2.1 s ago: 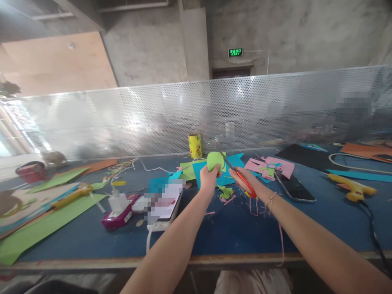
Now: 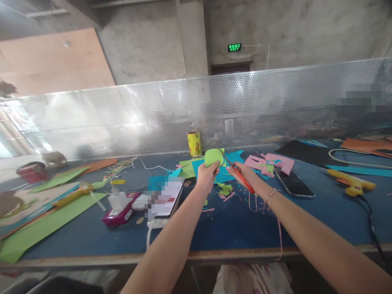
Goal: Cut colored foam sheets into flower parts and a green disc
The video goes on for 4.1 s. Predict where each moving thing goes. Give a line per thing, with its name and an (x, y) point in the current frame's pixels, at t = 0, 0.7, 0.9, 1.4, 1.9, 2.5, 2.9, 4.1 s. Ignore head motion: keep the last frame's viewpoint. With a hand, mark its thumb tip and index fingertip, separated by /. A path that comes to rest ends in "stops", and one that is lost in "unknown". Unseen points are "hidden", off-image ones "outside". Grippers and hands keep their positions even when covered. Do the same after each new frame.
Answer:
left hand: (222, 162)/(219, 163) (216, 159)/(213, 160) (215, 158)/(213, 159) (220, 161)/(218, 162) (214, 158)/(212, 159) (218, 160)/(216, 161) (216, 159)/(215, 160) (220, 162)/(216, 162)

